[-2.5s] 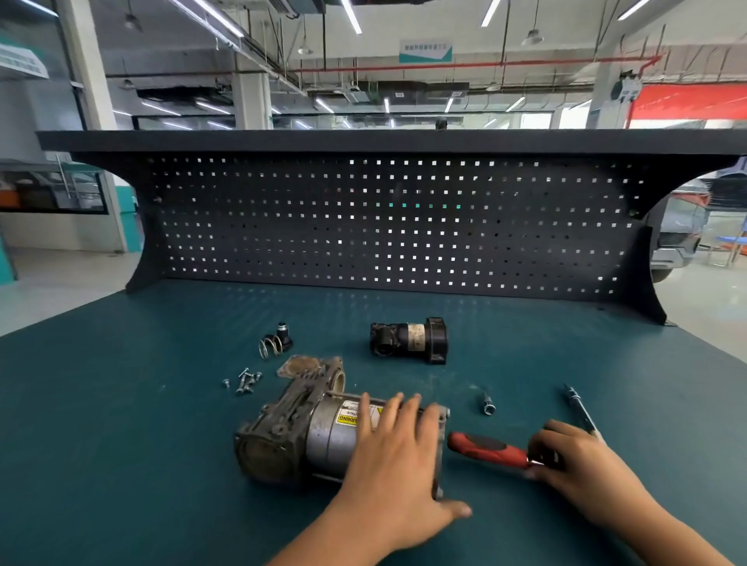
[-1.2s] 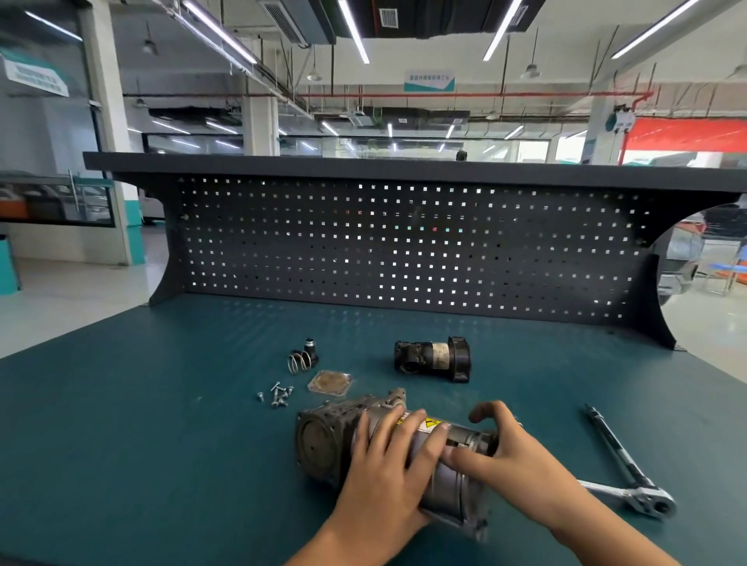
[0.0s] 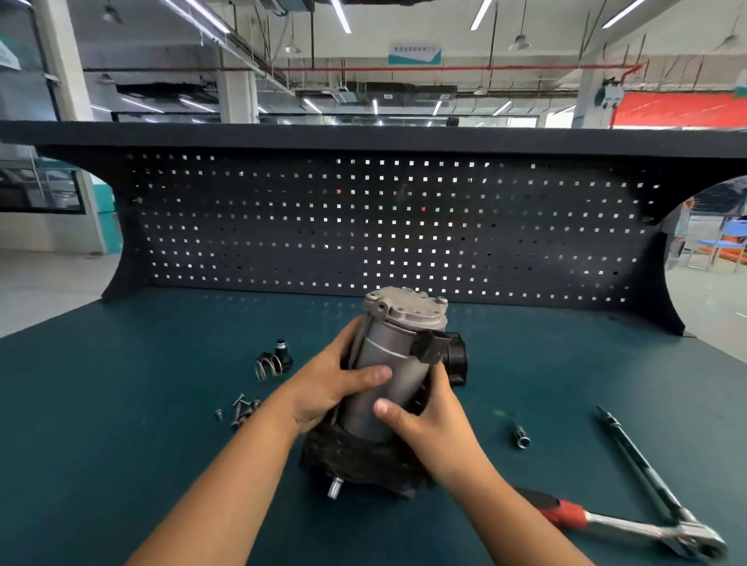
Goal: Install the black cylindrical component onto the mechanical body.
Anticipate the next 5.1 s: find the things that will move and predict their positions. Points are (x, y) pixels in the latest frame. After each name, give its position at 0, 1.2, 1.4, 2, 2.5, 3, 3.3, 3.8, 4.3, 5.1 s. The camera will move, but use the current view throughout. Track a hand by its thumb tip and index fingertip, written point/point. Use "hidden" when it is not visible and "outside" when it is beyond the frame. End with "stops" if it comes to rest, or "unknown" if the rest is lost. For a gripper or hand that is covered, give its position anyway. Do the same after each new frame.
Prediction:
silver and gray compressor body: (371, 403) (370, 399) (365, 393) (363, 400) (359, 407) (358, 409) (356, 405) (358, 386) (361, 382) (365, 385)
metal coil spring: (268, 368) (408, 246) (436, 294) (447, 323) (422, 411) (417, 417) (420, 428) stops
black cylindrical component: (454, 359) (454, 359) (454, 359) (454, 359) (454, 359) (454, 359) (454, 359) (454, 359) (418, 359) (463, 341)
left hand: (393, 384)/(391, 326) (412, 251)/(395, 237) (437, 309)/(426, 299) (425, 295)/(425, 297) (422, 293)/(415, 303) (408, 290)/(408, 302) (404, 292)/(409, 299) (382, 395)/(352, 339) (380, 399)/(350, 331) (386, 403)/(355, 338)
right hand: (367, 409)/(394, 355) (346, 420)/(376, 352) (350, 413)/(372, 349) (453, 323)/(460, 322) (426, 420)/(431, 413) (417, 434)/(417, 416) (399, 471)/(406, 408) (395, 460)/(408, 419) (410, 374)/(423, 315) (457, 346)/(457, 330)

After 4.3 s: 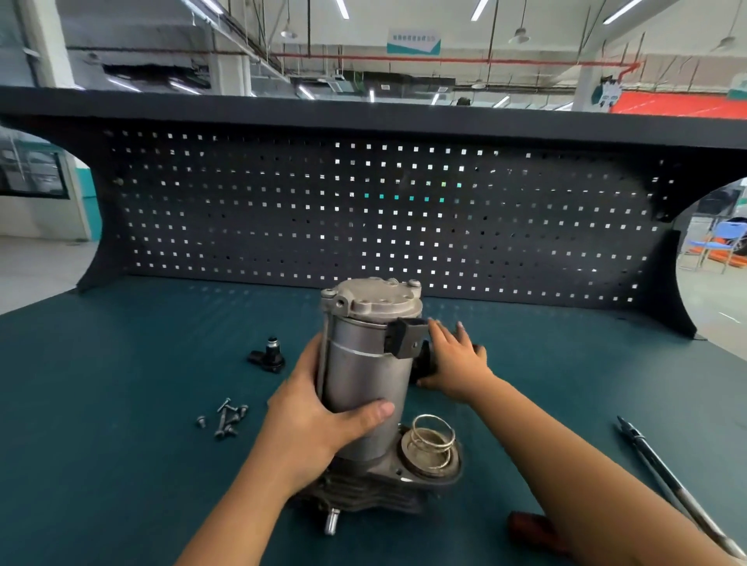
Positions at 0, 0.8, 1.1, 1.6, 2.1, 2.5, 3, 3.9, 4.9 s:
silver and gray compressor body: (368, 394) (373, 400) (375, 408) (368, 403) (368, 407) (362, 405) (367, 409) (360, 399) (351, 351)
black cylindrical component: (424, 362) (490, 350) (529, 343) (466, 381) (473, 400) (457, 417) (460, 417) (446, 422) (429, 449)
left hand: (391, 417)/(354, 333) (397, 421)/(359, 341) (402, 430)/(362, 334) (392, 420)/(358, 334) (396, 424)/(359, 332) (397, 415)/(354, 329) (400, 418)/(359, 335) (387, 411)/(349, 337) (295, 335)/(343, 347)
right hand: (414, 378)/(429, 313) (476, 352)/(473, 333) (537, 333)/(500, 308) (445, 372)/(463, 333) (440, 380)/(468, 337) (421, 390)/(459, 357) (415, 398)/(468, 363) (461, 402)/(474, 349) (421, 300)/(380, 282)

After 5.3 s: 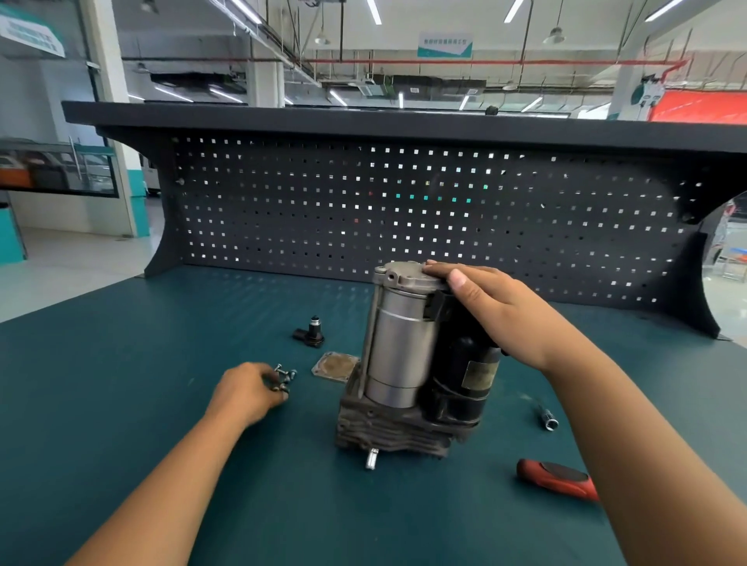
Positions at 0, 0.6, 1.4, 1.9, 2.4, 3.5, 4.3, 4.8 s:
left hand: (285, 394)/(281, 384) (297, 351)/(299, 345) (431, 345)/(437, 341) (437, 339)/(444, 337) (436, 336)/(442, 335) (431, 343)/(439, 339) (445, 366)/(446, 359) (445, 371)/(440, 366)
right hand: (449, 270)/(420, 261) (442, 260)/(413, 260) (436, 261)/(412, 256) (438, 258)/(410, 259) (435, 257)/(409, 263) (440, 253)/(414, 283) (438, 255)/(410, 277) (436, 259)/(424, 286)

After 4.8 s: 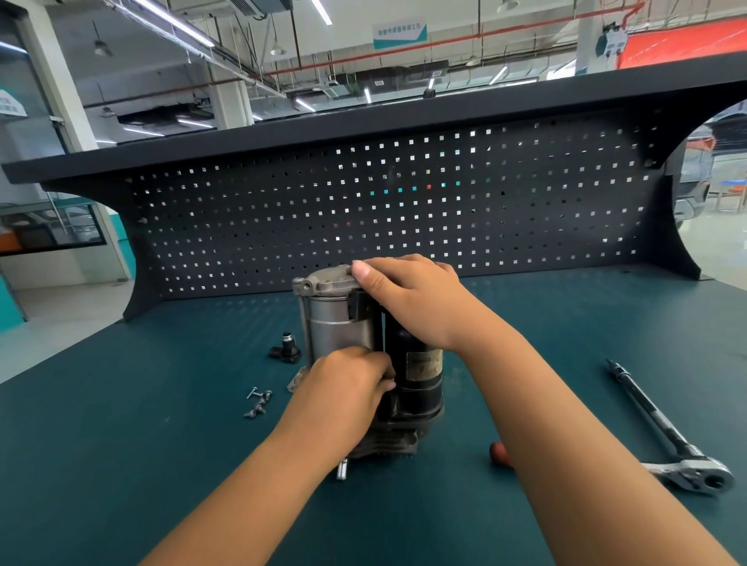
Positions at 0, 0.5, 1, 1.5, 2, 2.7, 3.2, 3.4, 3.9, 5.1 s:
silver and gray compressor body: (340, 333) (340, 333) (340, 333) (340, 333) (340, 333) (340, 333) (340, 333) (340, 333) (340, 333) (347, 368)
left hand: (396, 370)/(392, 366) (393, 377)/(395, 372) (389, 381)/(391, 373) (390, 375)/(392, 364) (396, 375)/(392, 360) (393, 378)/(394, 358) (400, 389)/(389, 371) (394, 380)/(392, 359) (387, 365)/(390, 350) (368, 382)/(335, 325)
right hand: (355, 261)/(352, 289) (352, 262)/(346, 291) (351, 261)/(340, 280) (350, 262)/(338, 272) (351, 263)/(339, 271) (351, 264)/(340, 271) (349, 264)/(339, 271) (351, 264)/(339, 270) (350, 266)/(338, 271) (353, 293)/(342, 265)

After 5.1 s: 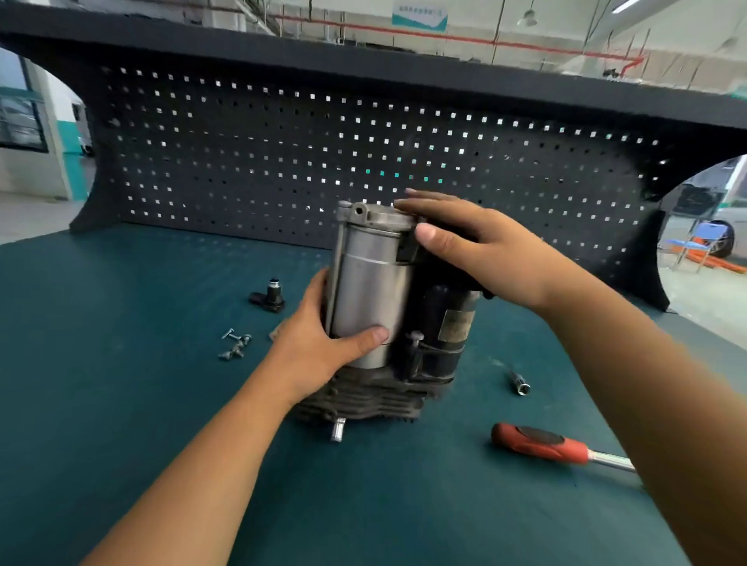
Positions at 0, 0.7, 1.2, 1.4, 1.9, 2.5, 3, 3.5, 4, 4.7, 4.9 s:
black cylindrical component: (444, 315) (429, 291) stops
right hand: (412, 226)/(391, 198) (438, 319)/(432, 314) (413, 330)/(389, 318) (415, 335)/(403, 326) (445, 361)/(433, 342) (413, 348)/(419, 332) (411, 326)/(396, 332) (411, 328)/(394, 327) (399, 330)/(405, 332) (413, 332)/(407, 333) (407, 331)/(415, 328)

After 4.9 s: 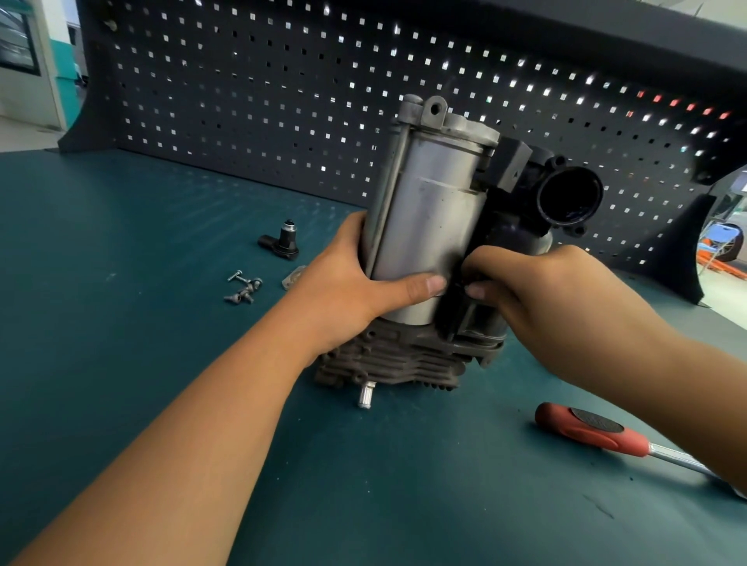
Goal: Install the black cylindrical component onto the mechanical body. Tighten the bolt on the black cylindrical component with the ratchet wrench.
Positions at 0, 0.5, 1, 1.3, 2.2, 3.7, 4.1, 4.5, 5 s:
red-handled ratchet wrench: (648, 448) (648, 448) (648, 448) (648, 448) (648, 448) (648, 448) (639, 446) outside outside
right hand: (471, 283)/(472, 283) (470, 291)/(453, 293) (465, 283)/(458, 281) (470, 287)/(459, 290) (467, 283)/(460, 287) (548, 400)/(546, 366) (617, 453)/(635, 449) (732, 235)/(740, 259) outside

